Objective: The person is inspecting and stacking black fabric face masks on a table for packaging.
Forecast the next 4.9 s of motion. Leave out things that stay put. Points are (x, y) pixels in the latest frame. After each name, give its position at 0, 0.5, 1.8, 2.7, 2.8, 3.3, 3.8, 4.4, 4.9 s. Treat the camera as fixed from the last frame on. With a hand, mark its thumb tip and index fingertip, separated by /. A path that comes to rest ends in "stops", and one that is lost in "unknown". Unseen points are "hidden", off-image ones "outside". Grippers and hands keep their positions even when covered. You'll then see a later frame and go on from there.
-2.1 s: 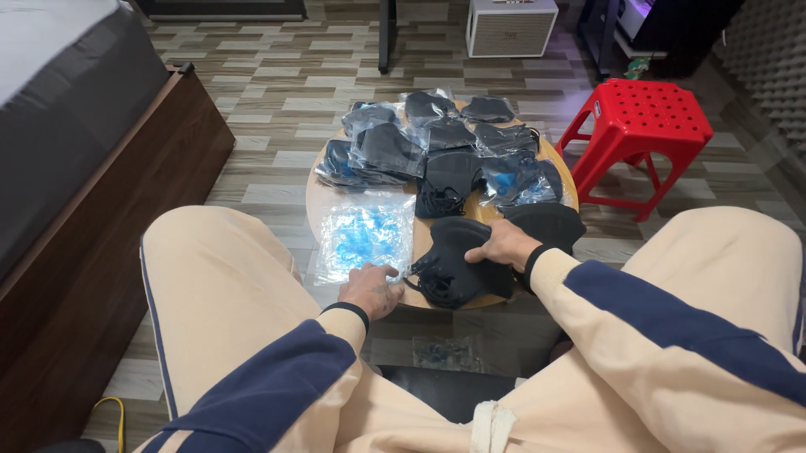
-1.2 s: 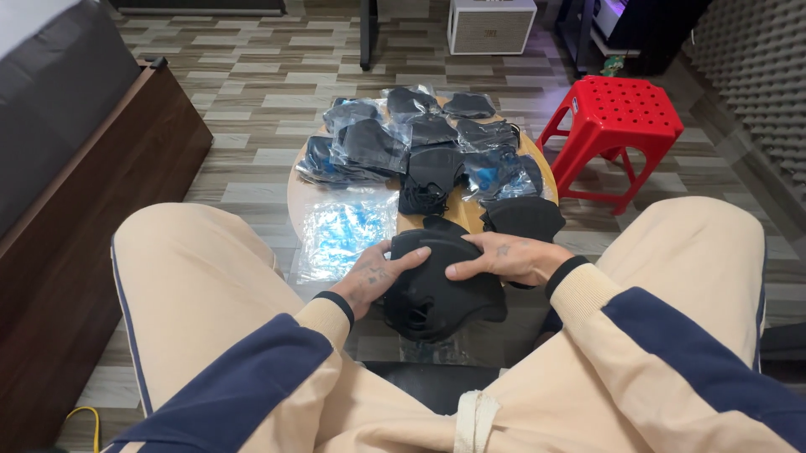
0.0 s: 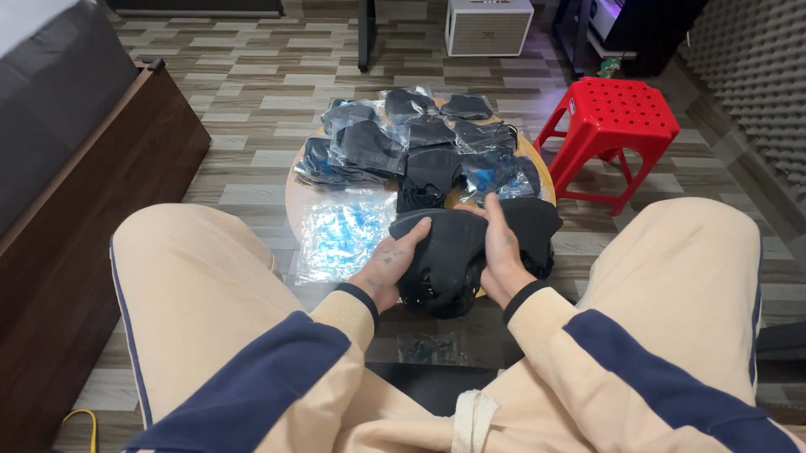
black fabric face mask: (534, 225) (534, 225) (534, 225) (534, 225) (534, 225) (534, 225) (511, 230) (441, 253) (409, 260)
left hand: (437, 212)/(425, 233) (438, 198)/(427, 219) (388, 252)/(376, 245) (389, 256)/(382, 250) (390, 258)/(383, 250) (396, 261)/(396, 256) (396, 259)/(396, 253) (440, 233)/(433, 247) (395, 245)/(387, 254)
right hand: (495, 192)/(462, 206) (480, 185)/(457, 201) (449, 242)/(459, 221) (456, 254)/(464, 226) (468, 240)/(475, 215) (522, 234)/(545, 207) (537, 213)/(541, 205) (461, 242)/(458, 240) (523, 237)/(542, 208)

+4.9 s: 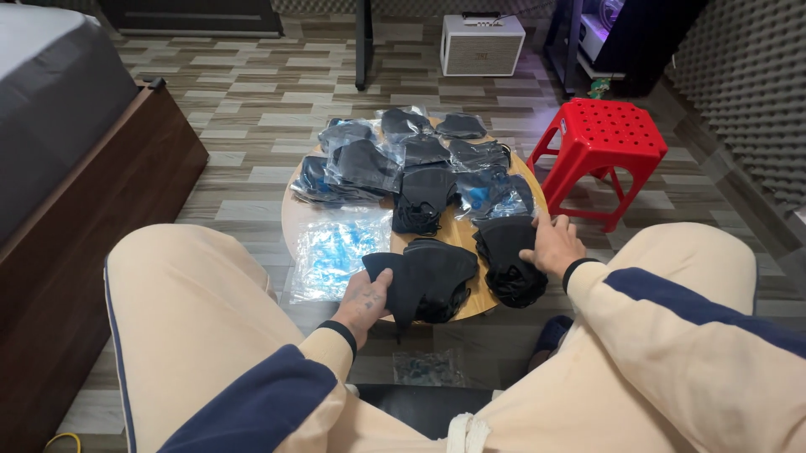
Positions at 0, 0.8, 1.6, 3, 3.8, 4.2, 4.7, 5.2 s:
black fabric face mask: (403, 282) (403, 279) (422, 287) (439, 280) (408, 284) stops
black fabric face mask: (509, 247) (513, 232) (430, 279) hidden hidden hidden hidden hidden
black fabric face mask: hidden hidden (512, 239) (512, 239) (512, 239) (512, 239) (505, 246) (434, 274)
left hand: (390, 263)/(383, 272) (393, 259)/(384, 270) (423, 253)/(424, 271) (437, 258)/(437, 268) (398, 270)/(389, 277) (397, 269)/(387, 277) (399, 267)/(390, 275) (406, 258)/(403, 271)
right hand: (517, 254)/(536, 225) (537, 205)/(535, 201) (450, 270)/(454, 265) (451, 252)/(443, 267) (498, 266)/(509, 251) (508, 260)/(514, 251) (531, 233)/(537, 223) (462, 261)/(459, 257)

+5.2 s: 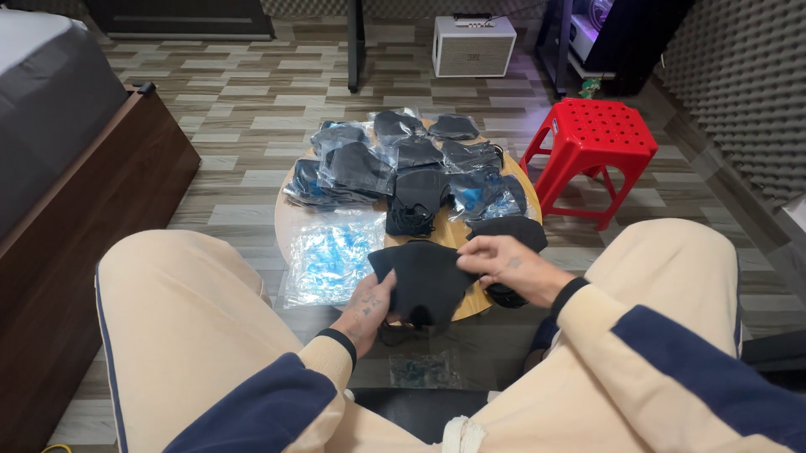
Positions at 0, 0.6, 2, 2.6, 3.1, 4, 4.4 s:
black fabric face mask: (407, 286) (424, 288) (430, 287) (403, 288) (403, 288) (396, 280) (420, 293)
black fabric face mask: (510, 232) (510, 232) (510, 232) (510, 232) (510, 232) (454, 267) (421, 278)
left hand: (401, 260)/(399, 274) (406, 245)/(407, 266) (429, 259)/(422, 267) (393, 271)/(386, 284) (395, 270)/(388, 281) (386, 261)/(381, 274) (417, 259)/(417, 274)
right hand: (458, 262)/(454, 258) (446, 268)/(451, 261) (444, 256)/(440, 268) (491, 272)/(503, 254) (502, 264)/(506, 256) (482, 249)/(476, 241) (449, 269)/(452, 266)

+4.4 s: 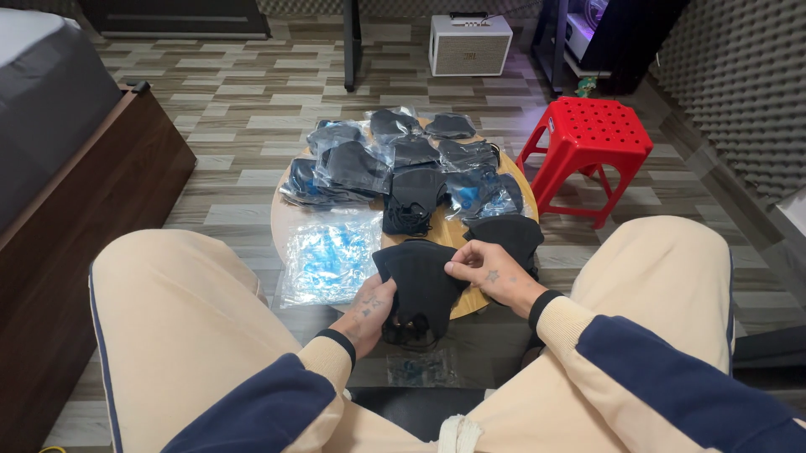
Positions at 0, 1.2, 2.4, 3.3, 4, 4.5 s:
black fabric face mask: (417, 292) (428, 285) (399, 289) (399, 290) (414, 296) (420, 286)
black fabric face mask: (506, 235) (506, 235) (506, 235) (494, 248) (419, 278) hidden
left hand: (414, 258)/(414, 273) (385, 236)/(408, 238) (391, 265)/(385, 278) (392, 264)/(385, 276) (408, 264)/(406, 271) (390, 236)/(413, 250)
right hand: (446, 268)/(450, 265) (443, 256)/(433, 270) (486, 267)/(499, 247) (519, 228)/(528, 223) (454, 261)/(451, 265) (448, 261)/(450, 266)

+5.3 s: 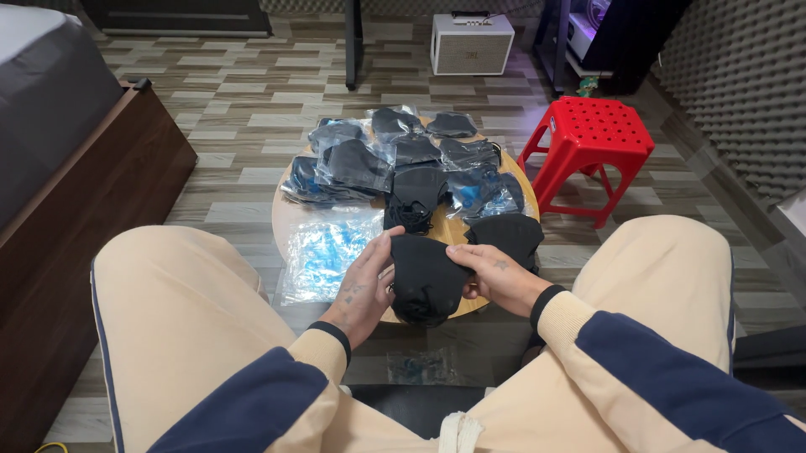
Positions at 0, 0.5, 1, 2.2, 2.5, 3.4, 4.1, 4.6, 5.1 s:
black fabric face mask: (427, 277) (425, 282) (427, 286) (401, 288) (401, 286) (417, 292) (425, 283) stops
black fabric face mask: (508, 237) (508, 237) (508, 237) (508, 237) (498, 244) (421, 276) hidden hidden hidden
left hand: (388, 231)/(403, 225) (391, 234)/(406, 231) (420, 241)/(429, 250) (396, 265)/(388, 271) (395, 264)/(388, 269) (412, 254)/(411, 260) (401, 234)/(407, 239) (391, 237)/(412, 237) (425, 260)/(421, 269)
right hand: (449, 251)/(437, 263) (442, 255)/(434, 273) (444, 252)/(438, 263) (512, 254)/(514, 249) (522, 236)/(526, 225) (446, 271)/(451, 270) (444, 257)/(439, 273) (443, 255)/(434, 276) (442, 254)/(440, 268)

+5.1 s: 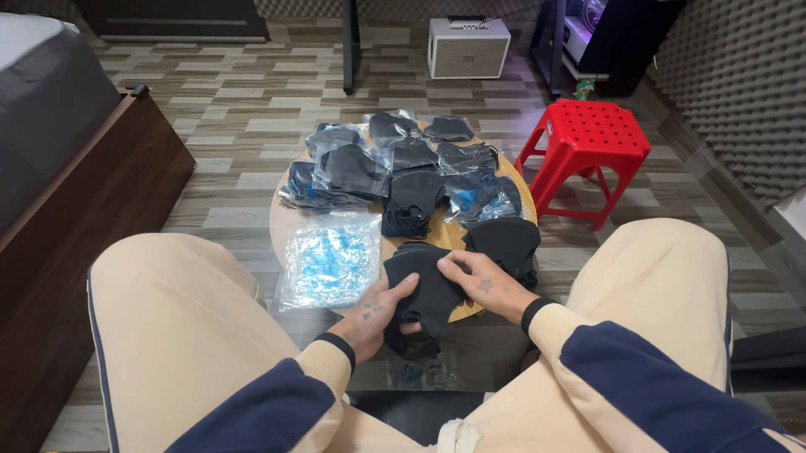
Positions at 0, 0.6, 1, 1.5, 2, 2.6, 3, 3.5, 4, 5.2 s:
black fabric face mask: (422, 292) (404, 290) (403, 290) (402, 290) (395, 284) (415, 292) (420, 288) (422, 283) (425, 285) (401, 288)
black fabric face mask: (504, 240) (504, 240) (504, 240) (496, 250) (480, 247) (417, 278) hidden hidden hidden hidden
left hand: (423, 266)/(419, 274) (397, 271)/(387, 276) (396, 271)/(384, 276) (395, 271)/(383, 276) (386, 263)/(378, 270) (412, 255)/(411, 265) (400, 239)/(407, 262) (381, 232)/(401, 232) (390, 235)/(414, 244) (394, 270)/(385, 276)
right hand: (440, 259)/(438, 273) (489, 272)/(501, 257) (496, 263)/(502, 261) (518, 249)/(521, 249) (509, 235)/(509, 231) (449, 270)/(453, 268) (444, 267)/(449, 258) (444, 258)/(436, 277) (442, 256)/(433, 275) (498, 264)/(509, 256)

